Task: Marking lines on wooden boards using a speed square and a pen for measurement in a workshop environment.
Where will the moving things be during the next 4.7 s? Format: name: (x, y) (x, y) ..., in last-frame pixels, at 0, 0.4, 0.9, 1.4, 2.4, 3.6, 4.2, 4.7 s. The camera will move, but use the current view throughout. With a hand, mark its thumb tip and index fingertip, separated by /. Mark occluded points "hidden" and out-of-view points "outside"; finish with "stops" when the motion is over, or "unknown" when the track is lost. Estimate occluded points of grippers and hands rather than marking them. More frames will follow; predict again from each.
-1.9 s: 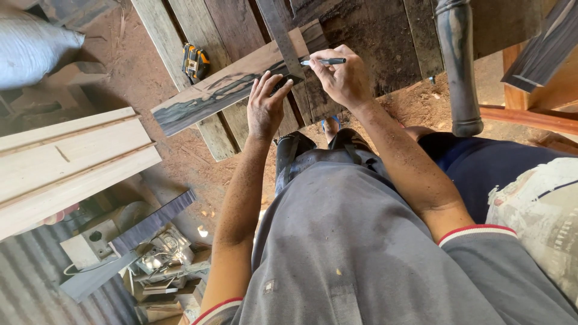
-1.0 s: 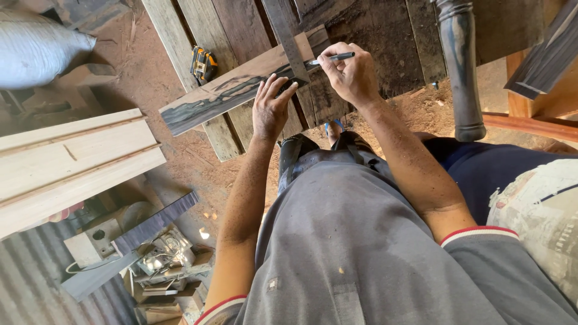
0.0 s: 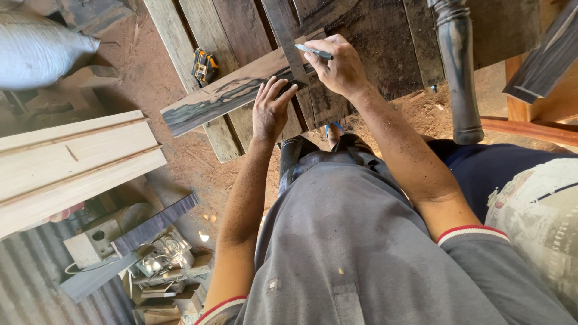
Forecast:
pen: (314, 51) (311, 49) (314, 61) (340, 77) (361, 62) (364, 51) (350, 42) (336, 42)
left hand: (284, 97)/(296, 85) (283, 98)/(296, 86) (283, 99)/(295, 85) (284, 96)/(290, 82) (289, 100)/(303, 82) stops
right hand: (306, 54)/(309, 44) (303, 52)/(305, 42) (308, 62)/(309, 58) (331, 76)/(337, 86) (349, 65)/(346, 77) (356, 32)/(348, 47) (345, 30)/(340, 40) (329, 38)/(328, 35)

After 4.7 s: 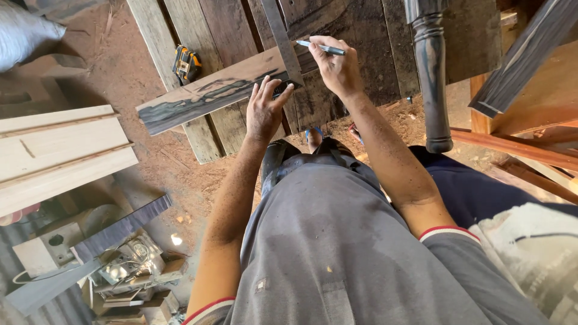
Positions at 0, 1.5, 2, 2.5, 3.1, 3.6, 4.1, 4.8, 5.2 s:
pen: (322, 48) (315, 49) (312, 55) (335, 98) (351, 83) (378, 90) (360, 108) (318, 120) (284, 93)
metal try square with black handle: (285, 49) (283, 47) (284, 47) (256, 57) (272, 76) (297, 64) (279, 65) (238, 104) (219, 109)
dark striped board with wide pale band: (221, 91) (221, 91) (221, 91) (221, 91) (209, 99) (219, 99) (263, 123) (266, 117) (261, 117)
dark striped board: (305, 51) (305, 51) (305, 51) (305, 51) (305, 51) (310, 61) (356, 91) (349, 88) (345, 89)
left hand: (274, 100)/(291, 85) (272, 101)/(290, 86) (273, 100)/(290, 85) (266, 98)/(255, 81) (256, 119)/(231, 77) (235, 113)/(226, 69) (281, 108)/(283, 87) (280, 142)/(280, 123) (261, 147)/(261, 128)
right hand: (314, 43)/(313, 40) (308, 46)/(308, 39) (306, 53)/(306, 51) (323, 101)/(324, 116) (334, 89)/(331, 95) (361, 87)/(357, 89) (344, 109)/(341, 112) (300, 121)/(303, 124) (276, 78)/(277, 94)

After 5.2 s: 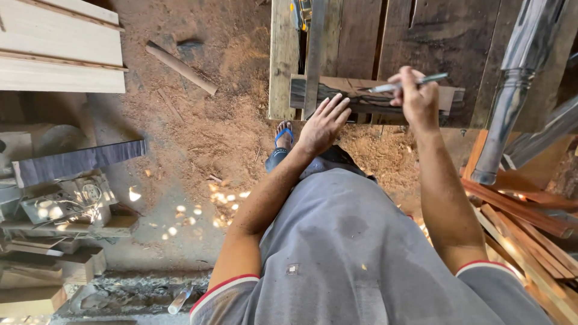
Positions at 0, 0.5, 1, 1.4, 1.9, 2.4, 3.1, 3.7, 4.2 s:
pen: (406, 83) (328, 67) (292, 74) (282, 81) (282, 80) (282, 75) (313, 55) (313, 62) (302, 74)
metal try square with black handle: (313, 72) (301, 68) (301, 49) (302, 54) (301, 55) (300, 53) (312, 87) (308, 90) (311, 57)
left hand: (337, 126)/(348, 108) (328, 124)/(337, 107) (330, 126)/(335, 112) (327, 129)/(333, 118) (327, 129)/(335, 117) (327, 128)/(334, 113) (338, 125)/(351, 106) (343, 125)/(347, 106) (339, 126)/(343, 116)
right hand: (411, 67)/(393, 82) (315, 76)/(321, 78) (281, 86)/(298, 86) (274, 94)/(290, 91) (274, 93)/(291, 88) (275, 88)/(290, 88) (300, 61)/(305, 61) (299, 70)/(310, 72) (290, 85)/(306, 86)

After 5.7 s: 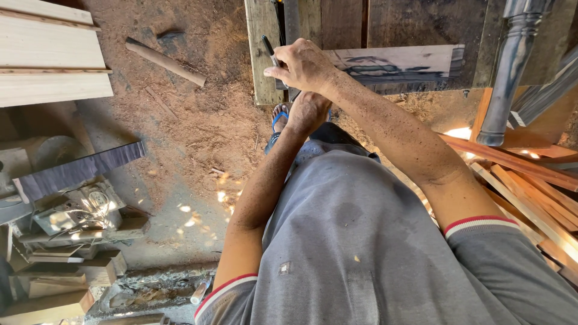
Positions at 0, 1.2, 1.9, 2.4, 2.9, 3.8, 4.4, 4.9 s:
pen: (273, 56) (271, 55) (267, 59) (270, 52) (270, 52) (268, 29) (345, 141) outside
metal try square with black handle: (292, 32) (291, 29) (291, 33) (291, 27) (291, 27) (291, 7) (292, 36) (297, 38)
left hand: (324, 108)/(333, 92) (325, 109)/(331, 99) (325, 109)/(330, 93) (327, 106)/(334, 94) (326, 105)/(333, 95) (334, 101)/(339, 82) stops
right hand: (266, 73)/(282, 66) (264, 73)/(281, 65) (264, 81)/(276, 68) (263, 69)/(280, 65) (264, 68)/(280, 63) (264, 49)/(281, 43) (384, 120)/(364, 119) outside

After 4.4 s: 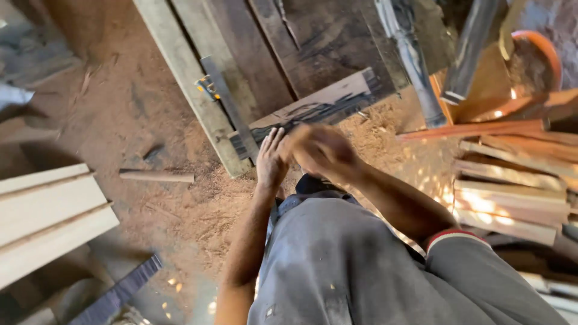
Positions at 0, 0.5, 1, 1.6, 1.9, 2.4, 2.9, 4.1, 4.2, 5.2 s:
pen: (295, 175) (449, 284) (472, 192) (482, 148) (495, 161) (481, 159) (446, 144) (436, 88) (439, 88) (414, 96)
metal try square with black handle: (235, 116) (239, 115) (342, 112) (453, 109) (461, 120) (447, 116) (417, 112) (352, 80) (352, 82) (355, 89)
dark striped board with wide pale band: (301, 115) (301, 115) (301, 115) (303, 111) (292, 102) (299, 87) (295, 118) (307, 117) stops
left hand: (291, 147)/(288, 135) (290, 147)/(287, 135) (362, 164)/(365, 158) (316, 128)/(306, 86) (301, 109)/(300, 91) (309, 91)/(297, 83) (283, 126)/(285, 123) (343, 129)/(351, 115) stops
right hand: (302, 147)/(291, 153) outside (436, 137)/(428, 126) (466, 142)/(456, 145) (476, 154)/(467, 157) (464, 150)/(457, 151) (425, 147)/(419, 146) (435, 84)/(425, 92) (435, 87)/(427, 93) (412, 94)/(407, 94)

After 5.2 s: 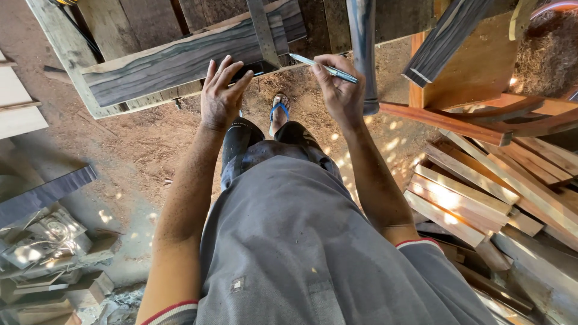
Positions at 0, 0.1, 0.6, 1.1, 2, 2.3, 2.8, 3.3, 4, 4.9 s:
pen: (323, 68) (321, 66) (316, 60) (302, 55) (311, 39) (295, 33) (297, 47) (314, 102) (285, 92) (273, 59)
metal try square with black handle: (264, 34) (264, 35) (265, 36) (264, 39) (264, 37) (263, 36) (263, 37) (255, 31) (216, 48) (166, 3)
left hand: (243, 85)/(252, 72) (242, 84)/(251, 71) (244, 83)/(252, 71) (242, 80)/(250, 71) (242, 81)/(250, 71) (240, 82)/(249, 71) (242, 83)/(250, 71) (240, 80)/(242, 65) (250, 108)/(249, 105) (233, 64)/(231, 44)
right hand: (319, 64)/(317, 62) (317, 62)/(315, 60) (312, 58)/(309, 55) (296, 51)/(295, 49) (308, 38)/(308, 32) (291, 36)/(291, 25) (292, 46)/(290, 41) (306, 101)/(305, 104) (268, 89)/(266, 97) (249, 48)/(254, 47)

